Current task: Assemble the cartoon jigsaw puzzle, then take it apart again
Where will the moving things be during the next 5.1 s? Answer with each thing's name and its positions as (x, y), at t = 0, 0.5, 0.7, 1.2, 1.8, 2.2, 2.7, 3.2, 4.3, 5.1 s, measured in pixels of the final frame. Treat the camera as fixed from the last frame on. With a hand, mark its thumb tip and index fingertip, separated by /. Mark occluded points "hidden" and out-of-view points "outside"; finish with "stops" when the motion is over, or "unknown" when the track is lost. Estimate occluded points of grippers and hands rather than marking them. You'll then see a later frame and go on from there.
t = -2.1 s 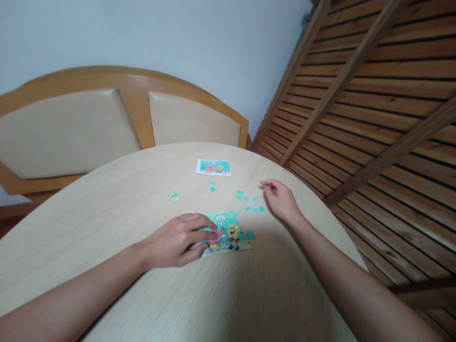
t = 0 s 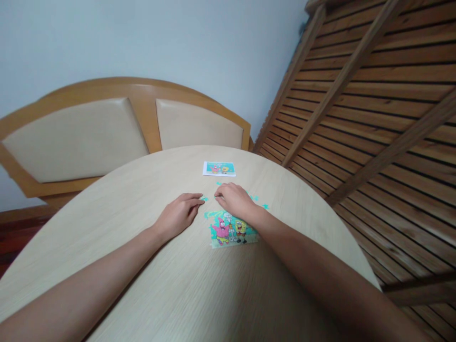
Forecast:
teal puzzle piece: (217, 197) (216, 200) (223, 203) (236, 207) (238, 208) (231, 211) (223, 219) (220, 217) (218, 228) (219, 228)
left hand: (198, 206)/(205, 204) (203, 208)/(208, 207) (215, 229)/(223, 227) (213, 229)/(220, 229) (213, 230)/(220, 229) (215, 223)/(220, 222) (218, 220)/(220, 224) (219, 217)/(220, 218) (215, 226)/(217, 229) (217, 228)/(216, 229)
right hand: (217, 198)/(215, 199) (221, 202)/(212, 193) (225, 206)/(218, 197) (236, 210)/(233, 205) (238, 210)/(236, 207) (234, 213)/(227, 211) (225, 220)/(225, 222) (224, 223)/(222, 229) (233, 236)/(227, 219) (233, 235)/(227, 218)

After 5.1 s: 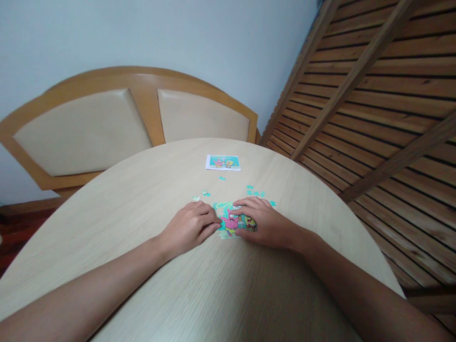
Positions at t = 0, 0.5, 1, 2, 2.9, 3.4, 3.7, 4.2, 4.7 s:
pale beige puzzle piece: (197, 199) (195, 197) (197, 198) (213, 205) (225, 219) (226, 220) (223, 221) (224, 227) (223, 227)
left hand: (220, 226)/(219, 226) (199, 202)/(200, 195) (198, 200)/(197, 196) (211, 207)/(215, 206) (226, 221)/(221, 206) (225, 224)/(230, 222) (221, 223)/(224, 222) (220, 230)/(220, 229) (220, 230)/(221, 229)
right hand: (237, 234)/(230, 215) (236, 233)/(230, 215) (235, 232)/(230, 215) (232, 224)/(230, 214) (226, 224)/(225, 219) (225, 226)/(229, 219) (229, 239)/(225, 220) (233, 229)/(227, 214) (233, 229)/(228, 215)

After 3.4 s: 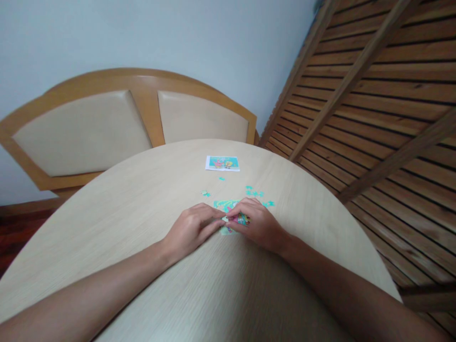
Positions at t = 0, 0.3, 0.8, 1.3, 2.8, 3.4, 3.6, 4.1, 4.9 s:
teal puzzle piece: (221, 222) (221, 222) (221, 222) (221, 222) (220, 222) (212, 230) (212, 230) (212, 230) hidden
pale beige puzzle piece: (225, 219) (222, 220) (223, 226) (223, 227) (219, 231) (212, 239) (212, 239) (212, 239) hidden
teal and beige puzzle piece: (205, 193) (205, 193) (205, 193) (205, 193) (206, 194) (200, 195) (199, 192) (210, 199) (230, 214)
left hand: (224, 223)/(229, 221) (220, 223)/(223, 222) (219, 230)/(220, 228) (219, 230)/(221, 228) (203, 202)/(208, 195) (197, 198)/(199, 197) (194, 194)/(196, 191) (207, 201)/(209, 194) (223, 234)/(232, 231)
right hand: (224, 225)/(228, 219) (229, 238)/(224, 219) (232, 229)/(227, 214) (232, 229)/(227, 215) (230, 234)/(225, 219) (260, 210)/(241, 208) (253, 217)/(241, 210) (237, 220)/(233, 215) (231, 213)/(233, 218)

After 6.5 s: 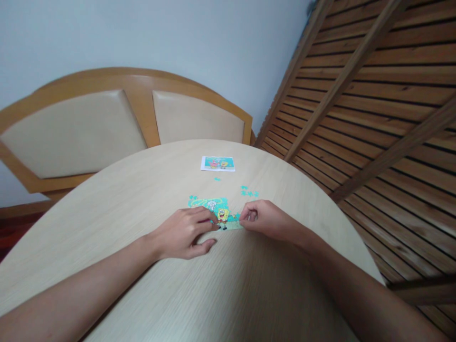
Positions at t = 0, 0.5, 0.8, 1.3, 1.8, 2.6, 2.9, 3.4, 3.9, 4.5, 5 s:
pale beige puzzle piece: hidden hidden hidden (190, 230) (203, 245) stops
teal and beige puzzle piece: (240, 219) (240, 222) (240, 222) hidden hidden hidden (240, 228) (244, 235) stops
turquoise puzzle piece: (193, 198) (193, 198) (193, 198) (193, 195) (195, 196) (219, 219) (234, 203) (236, 210) stops
left hand: (213, 242)/(220, 232) (213, 243)/(219, 232) (214, 243)/(220, 232) (190, 198)/(193, 191) (192, 199)/(196, 193) (219, 221)/(218, 214) (223, 247)/(231, 231) (222, 265)/(235, 246) stops
right hand: (244, 223)/(241, 224) (241, 223)/(241, 226) (242, 223)/(242, 226) (232, 221)/(228, 214) (232, 233)/(223, 220) (222, 220)/(220, 222) (236, 202)/(233, 201) (238, 211)/(234, 213) (238, 214)/(234, 216) stops

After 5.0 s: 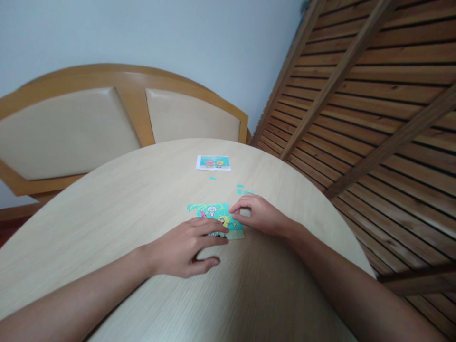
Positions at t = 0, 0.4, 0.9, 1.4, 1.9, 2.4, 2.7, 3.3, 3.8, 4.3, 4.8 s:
partly assembled cartoon jigsaw puzzle: (215, 220) (215, 220) (215, 220) (220, 224) (226, 227) stops
teal and beige puzzle piece: (240, 234) (240, 234) (240, 234) (247, 237) (253, 241) hidden hidden hidden hidden hidden hidden
turquoise puzzle piece: (231, 212) (236, 206) (248, 200) (249, 201) (241, 201) (217, 211) (212, 211) (210, 211) (211, 213) stops
left hand: (216, 263)/(231, 245) (216, 262)/(231, 245) (217, 258)/(230, 243) (217, 264)/(233, 251) (219, 269)/(237, 257) (214, 217)/(214, 216) (208, 210)/(210, 211) (206, 213)/(212, 213) (208, 216)/(214, 215) stops
right hand: (233, 216)/(230, 216) (237, 206)/(236, 208) (253, 197)/(254, 198) (247, 204)/(250, 200) (242, 200)/(241, 199) (219, 212)/(223, 213) (217, 223)/(218, 217) (216, 242)/(213, 214) (216, 242)/(213, 216) (215, 244)/(212, 218) (216, 244)/(209, 222)

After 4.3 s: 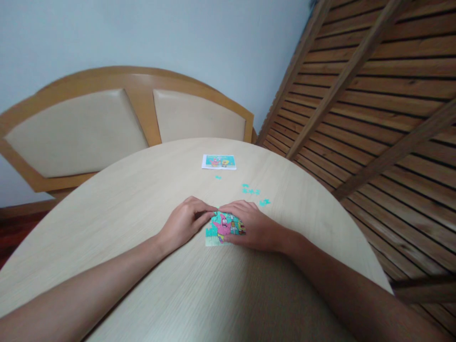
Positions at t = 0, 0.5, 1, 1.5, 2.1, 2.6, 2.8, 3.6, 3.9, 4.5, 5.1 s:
turquoise puzzle piece: (245, 191) (245, 191) (245, 191) (245, 191) (245, 191) (245, 191) (245, 191) (245, 192) (247, 199) (248, 207) (247, 210)
left hand: (214, 214)/(220, 214) (214, 215)/(221, 215) (211, 213)/(215, 209) (212, 213)/(212, 206) (203, 204)/(206, 203) (206, 205)/(207, 201) (206, 207)/(206, 201) (214, 217)/(219, 206) (220, 249)/(233, 238) stops
right hand: (221, 242)/(218, 216) (222, 242)/(215, 220) (222, 241)/(214, 223) (221, 243)/(214, 222) (245, 200)/(239, 196) (252, 199)/(251, 187) (255, 200)/(249, 191) (246, 200)/(241, 194) (248, 204)/(245, 202) (249, 210)/(244, 206) (249, 212)/(246, 212)

